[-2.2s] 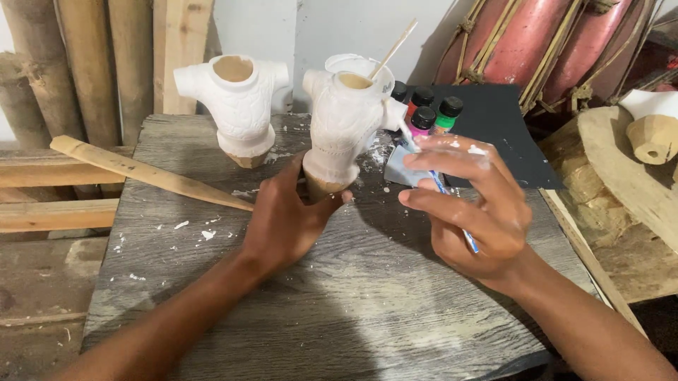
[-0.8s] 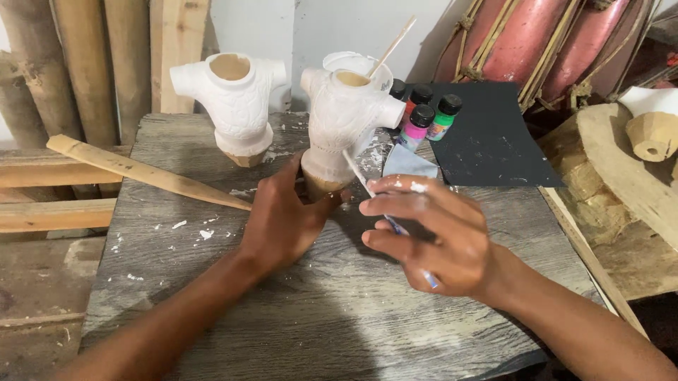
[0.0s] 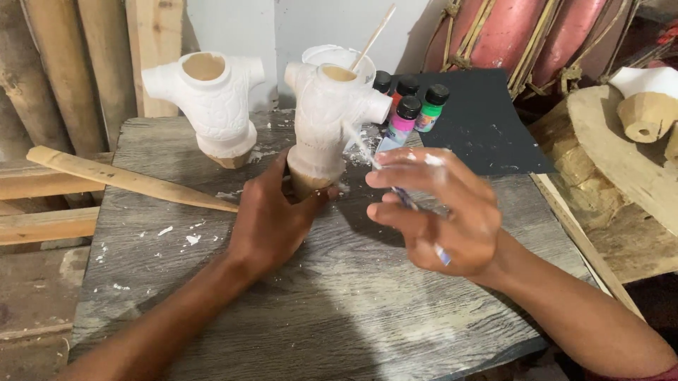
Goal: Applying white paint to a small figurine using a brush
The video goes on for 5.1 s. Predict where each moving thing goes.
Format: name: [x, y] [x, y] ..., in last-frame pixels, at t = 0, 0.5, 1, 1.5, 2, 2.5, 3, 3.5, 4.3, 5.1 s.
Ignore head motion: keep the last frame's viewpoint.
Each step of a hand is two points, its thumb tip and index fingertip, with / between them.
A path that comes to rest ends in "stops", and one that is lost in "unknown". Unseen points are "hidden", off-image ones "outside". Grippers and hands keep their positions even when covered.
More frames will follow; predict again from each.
white carved wooden torso figurine: [325, 125] [323, 123] [326, 121] [327, 123] [322, 120] [290, 106] [294, 109] [287, 103] stops
thin blue paintbrush: [398, 195] [364, 225] [382, 219] [380, 216] [415, 216] [450, 30] [352, 45] [386, 7] [340, 54] [404, 14]
left hand: [335, 193]/[315, 165] [327, 193]/[310, 159] [326, 190]/[307, 141] [327, 189]/[306, 139] [335, 193]/[298, 138] [328, 173]/[268, 111] [325, 174]/[278, 124] [326, 171]/[280, 130] [326, 169]/[270, 131] [326, 170]/[286, 150]
right hand: [392, 194]/[371, 209] [362, 241]/[356, 244] [378, 229]/[368, 238] [377, 231]/[366, 241] [396, 232]/[397, 232] [436, 26]/[451, 6] [367, 64]/[354, 83] outside/[385, 5] [352, 70]/[346, 76] outside/[417, 11]

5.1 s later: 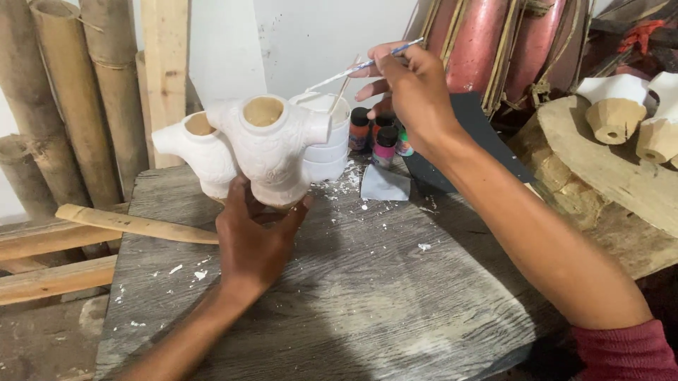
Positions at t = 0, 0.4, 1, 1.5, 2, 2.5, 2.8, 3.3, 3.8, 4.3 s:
white carved wooden torso figurine: [270, 151] [264, 146] [273, 148] [297, 152] [310, 164] [309, 167] [308, 167] [310, 169] stops
thin blue paintbrush: [360, 67] [371, 72] [422, 90] [428, 178] [391, 228] [399, 224] [401, 224] [394, 230] [397, 221] [392, 221]
left hand: [308, 201]/[272, 187] [308, 202]/[267, 179] [314, 204]/[269, 178] [325, 214]/[282, 187] [319, 217]/[283, 184] stops
right hand: [378, 51]/[371, 63] [391, 62]/[384, 68] [436, 92]/[437, 90] [420, 177]/[444, 183] [380, 222]/[374, 231] [388, 216]/[384, 232] [387, 215]/[397, 229] [379, 221]/[378, 238] [382, 218]/[386, 226] [374, 221]/[372, 226]

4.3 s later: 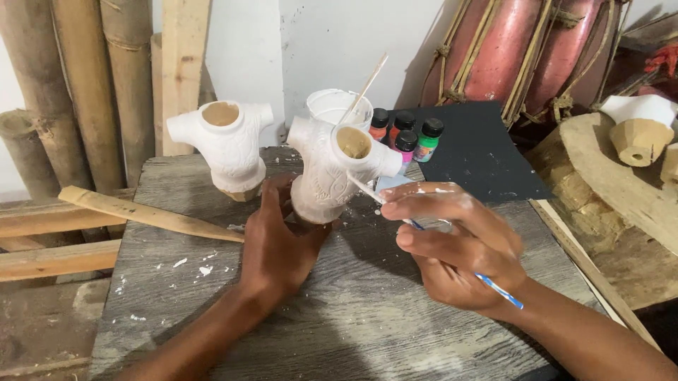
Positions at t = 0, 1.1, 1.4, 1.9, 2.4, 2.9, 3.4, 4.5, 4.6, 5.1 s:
thin blue paintbrush: [429, 235] [430, 235] [428, 235] [436, 231] [429, 236] [428, 244] [438, 238] [435, 228] [440, 223] [444, 226]
right hand: [408, 233]/[408, 240] [412, 228]/[405, 237] [410, 227]/[402, 237] [417, 224]/[417, 237] [412, 228]/[402, 241] [408, 232]/[399, 244] [422, 234]/[415, 236] [417, 229]/[421, 228] [419, 224]/[423, 218] [422, 227]/[425, 222]

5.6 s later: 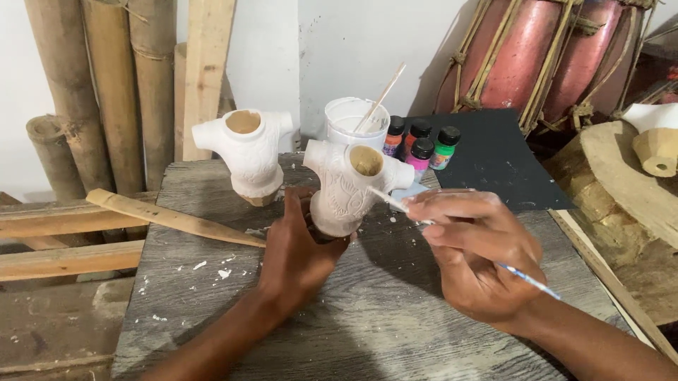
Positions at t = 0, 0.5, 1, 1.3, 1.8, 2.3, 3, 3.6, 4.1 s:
thin blue paintbrush: [457, 238] [440, 249] [436, 257] [438, 250] [432, 247] [449, 240] [458, 231] [426, 267] [429, 265]
right hand: [437, 239]/[442, 235] [413, 244]/[414, 245] [415, 249]/[405, 249] [417, 238]/[414, 245] [411, 235]/[400, 243] [428, 239]/[429, 237] [437, 227]/[446, 229] [402, 282]/[400, 266] [402, 255]/[404, 267]

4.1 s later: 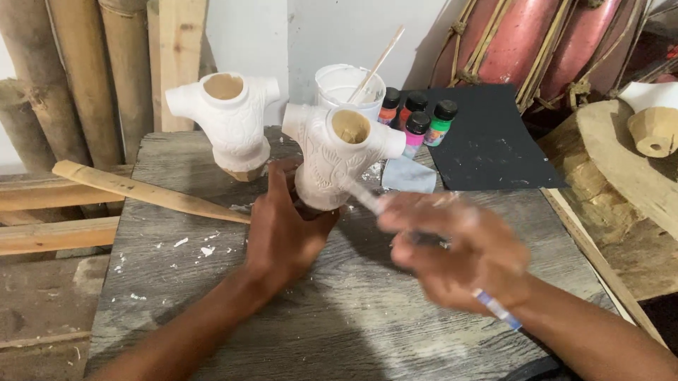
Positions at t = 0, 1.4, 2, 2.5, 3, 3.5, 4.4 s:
thin blue paintbrush: [426, 247] [437, 231] [425, 227] [403, 230] [429, 213] [427, 215] [437, 216]
right hand: [396, 236]/[399, 249] [416, 218]/[411, 228] [397, 218]/[393, 229] [379, 231]/[399, 210] [398, 206]/[411, 181] [403, 207]/[395, 205] [420, 197]/[402, 208]

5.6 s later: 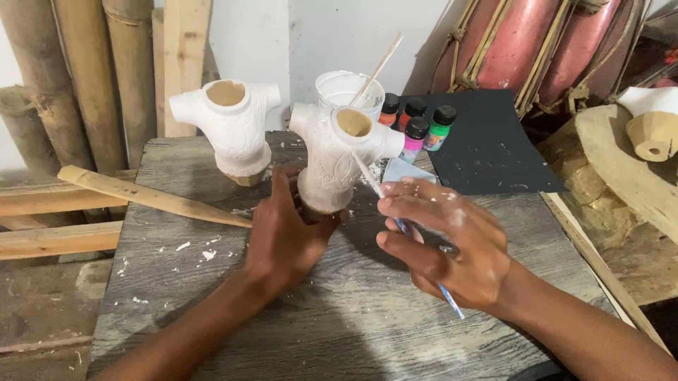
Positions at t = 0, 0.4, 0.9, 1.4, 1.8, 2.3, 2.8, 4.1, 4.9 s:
thin blue paintbrush: [404, 230] [425, 218] [412, 229] [413, 222] [408, 225] [410, 225] [407, 231] [405, 237] [409, 244]
right hand: [402, 227]/[377, 238] [412, 206]/[393, 216] [396, 223]/[389, 230] [405, 216]/[388, 224] [402, 222]/[382, 229] [402, 223]/[388, 234] [396, 230]/[383, 239] [395, 228]/[382, 241] [399, 231]/[384, 247]

